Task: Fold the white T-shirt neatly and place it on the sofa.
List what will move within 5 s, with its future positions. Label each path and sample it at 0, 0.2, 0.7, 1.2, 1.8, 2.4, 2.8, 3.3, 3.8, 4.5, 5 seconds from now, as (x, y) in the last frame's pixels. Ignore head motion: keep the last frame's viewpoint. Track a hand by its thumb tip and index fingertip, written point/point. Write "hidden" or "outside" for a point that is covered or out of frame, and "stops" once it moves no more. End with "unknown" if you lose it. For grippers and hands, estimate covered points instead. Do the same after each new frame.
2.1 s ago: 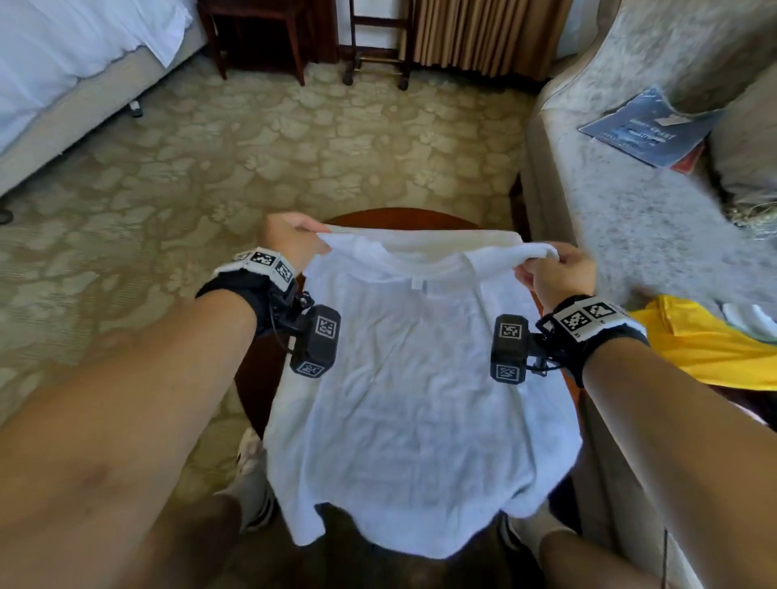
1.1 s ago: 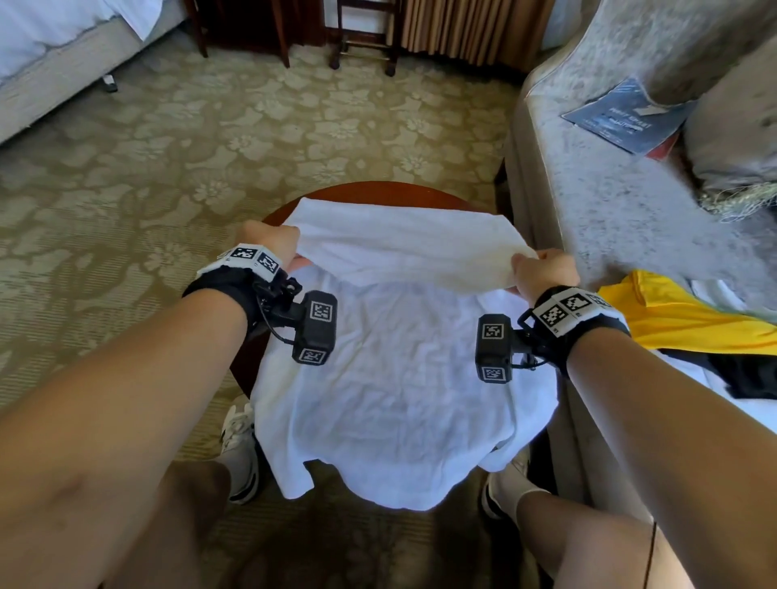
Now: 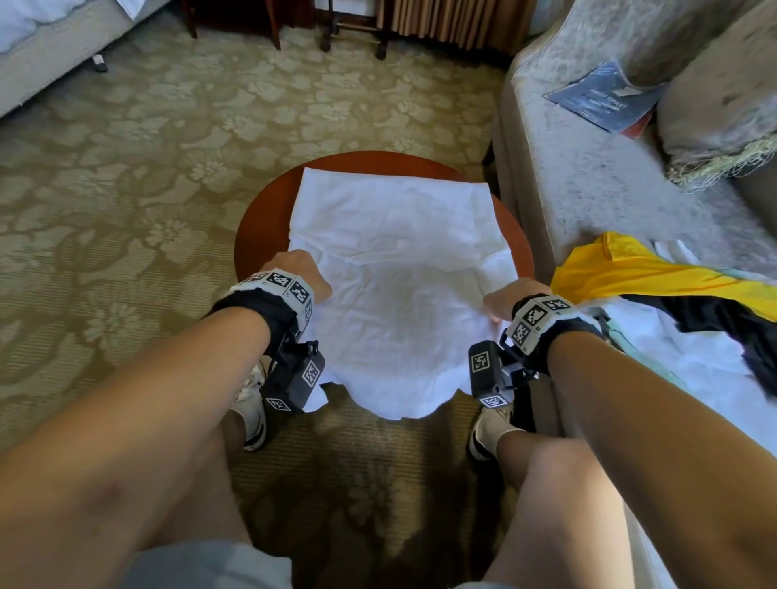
white T-shirt: (398, 289) (396, 287) (402, 296) (395, 293) (396, 301) (398, 292) (398, 289) (398, 273) (404, 275) (401, 277) (404, 270)
left hand: (313, 287)/(306, 290) (315, 307)/(305, 306) (331, 310)/(322, 317) (314, 259)/(309, 273) (323, 187)/(339, 162) (321, 162)/(327, 154) (326, 177)/(309, 158) (310, 279)/(283, 256) (285, 309)/(273, 316) (298, 310)/(273, 285) (280, 318)/(321, 276)
right hand: (488, 306)/(504, 312) (496, 322)/(535, 309) (471, 334)/(489, 339) (490, 275)/(495, 280) (462, 201)/(463, 166) (476, 170)/(464, 160) (459, 191)/(472, 180) (487, 309)/(507, 303) (499, 339)/(519, 318) (512, 330)/(532, 335) (547, 307)/(518, 281)

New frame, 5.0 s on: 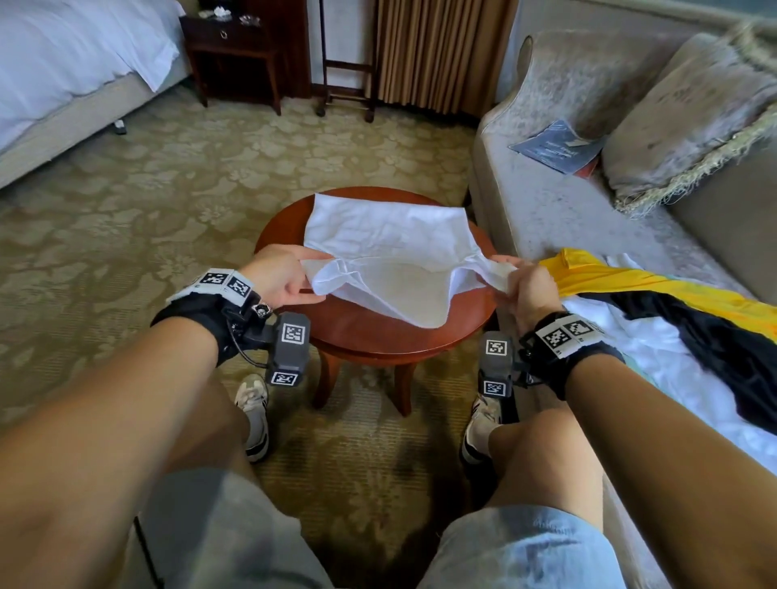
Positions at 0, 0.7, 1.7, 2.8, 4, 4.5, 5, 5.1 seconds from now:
white T-shirt: (395, 255) (395, 255) (392, 286) (396, 278) (378, 269) (385, 284) stops
left hand: (300, 294)/(331, 263) (324, 246)/(303, 269) (303, 230)/(293, 239) (322, 279)/(300, 293) (343, 273)/(338, 274) (338, 267)/(333, 271) (350, 258)/(336, 261) (349, 253)/(337, 258)
right hand: (504, 280)/(481, 263) (487, 273)/(488, 268) (470, 254)/(473, 255) (467, 294)/(482, 299) (426, 297)/(434, 305) (424, 266)/(443, 276) (421, 253)/(433, 262) (419, 242)/(439, 251)

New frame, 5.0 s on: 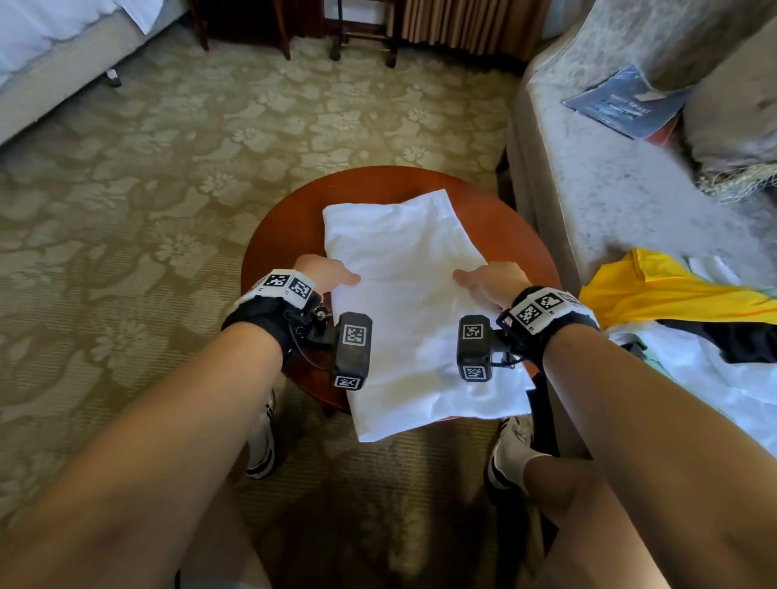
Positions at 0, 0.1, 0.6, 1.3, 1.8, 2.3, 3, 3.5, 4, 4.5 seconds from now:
white T-shirt: (410, 310) (410, 308) (424, 285) (429, 300) (424, 236) (419, 278) (422, 272) (416, 278) (415, 277) (409, 280)
left hand: (363, 278)/(345, 278) (362, 273)/(347, 275) (357, 213)/(309, 227) (341, 212)/(328, 192) (369, 202)/(364, 198) (357, 253)/(348, 255) (371, 265)/(353, 252) (361, 284)/(356, 262) (357, 265)/(324, 232) (393, 267)/(362, 238)
right hand: (455, 270)/(470, 276) (455, 257)/(479, 263) (496, 207)/(505, 202) (486, 210)/(509, 242) (456, 205)/(467, 217) (463, 278)/(472, 278) (477, 260)/(496, 231) (462, 290)/(478, 265) (473, 244)/(498, 227) (434, 261)/(448, 238)

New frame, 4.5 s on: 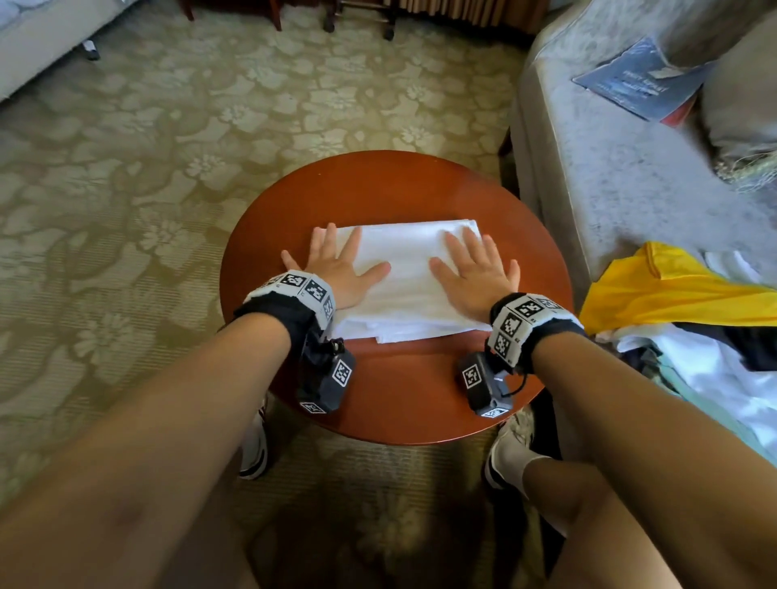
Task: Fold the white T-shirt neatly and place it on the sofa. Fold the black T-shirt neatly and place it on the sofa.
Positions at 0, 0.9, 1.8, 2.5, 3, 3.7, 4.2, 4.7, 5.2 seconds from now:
white T-shirt: (406, 279) (506, 294) outside outside outside outside hidden hidden hidden
black T-shirt: (734, 342) (734, 342) (734, 342) (734, 342) (734, 342) (734, 342) (713, 256) (490, 162) (416, 201)
left hand: (388, 266)/(354, 232) (441, 229)/(417, 261) outside outside outside outside outside unknown
right hand: (434, 260)/(449, 233) (598, 270)/(588, 292) unknown

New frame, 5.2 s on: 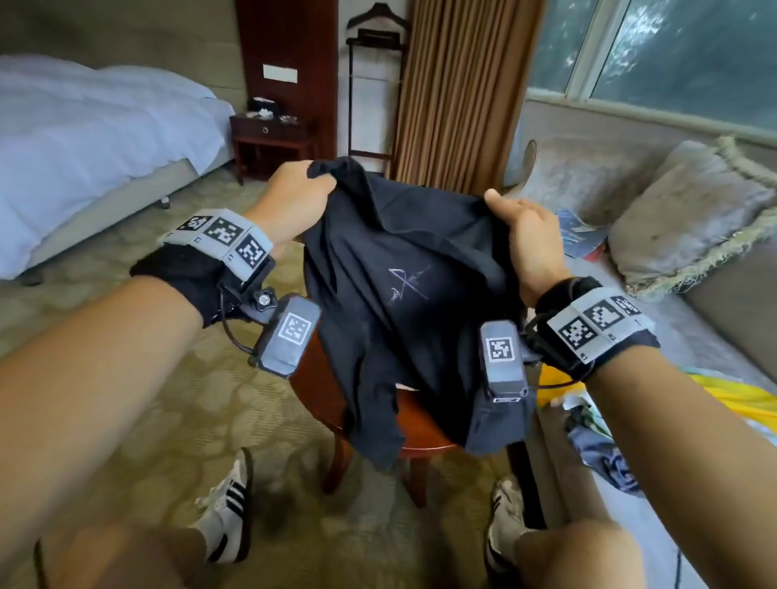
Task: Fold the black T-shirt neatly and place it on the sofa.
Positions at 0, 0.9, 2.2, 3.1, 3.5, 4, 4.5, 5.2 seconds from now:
black T-shirt: (413, 298) (408, 358) (418, 383) (399, 385) (407, 396) (400, 389) (400, 382) (397, 378)
left hand: (330, 176)/(340, 180) (350, 298)/(346, 298) (307, 175)/(265, 192) (329, 288)/(326, 286) (338, 282)/(329, 279) (371, 316)/(367, 301) (373, 299)/(367, 285) (348, 274)/(341, 264)
right hand: (482, 196)/(482, 213) (468, 236)/(460, 238) (613, 235)/(609, 232) (483, 313)/(502, 325) (480, 312)/(482, 313) (432, 317)/(429, 312) (430, 306)/(447, 291) (426, 280)/(440, 269)

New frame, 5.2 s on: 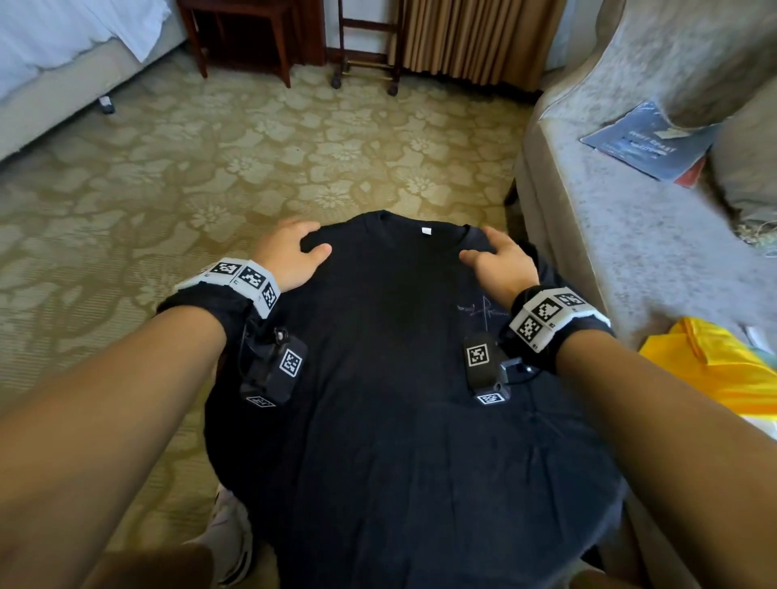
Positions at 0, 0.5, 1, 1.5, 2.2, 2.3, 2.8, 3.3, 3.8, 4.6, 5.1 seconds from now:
black T-shirt: (413, 401) (410, 419) (410, 404) (418, 401) (402, 409) (405, 419) (429, 417) (435, 415) (438, 397) (450, 383) (424, 408)
left hand: (328, 242)/(317, 220) (277, 318)/(234, 275) (248, 279)/(246, 272) (240, 293)/(228, 301) (268, 238)/(267, 226) (305, 245)/(307, 224) (350, 253)/(346, 238) (357, 269)/(353, 252) (369, 219)/(374, 220) (355, 212)/(352, 201) (341, 284)/(345, 283)
right hand: (463, 249)/(485, 224) (329, 269)/(344, 257) (257, 276)/(293, 247) (292, 273)/(266, 258) (288, 212)/(286, 240) (305, 190)/(289, 227) (426, 234)/(423, 210) (461, 277)/(460, 275) (463, 272)/(461, 251) (466, 250)/(486, 241) (454, 293)/(460, 277)

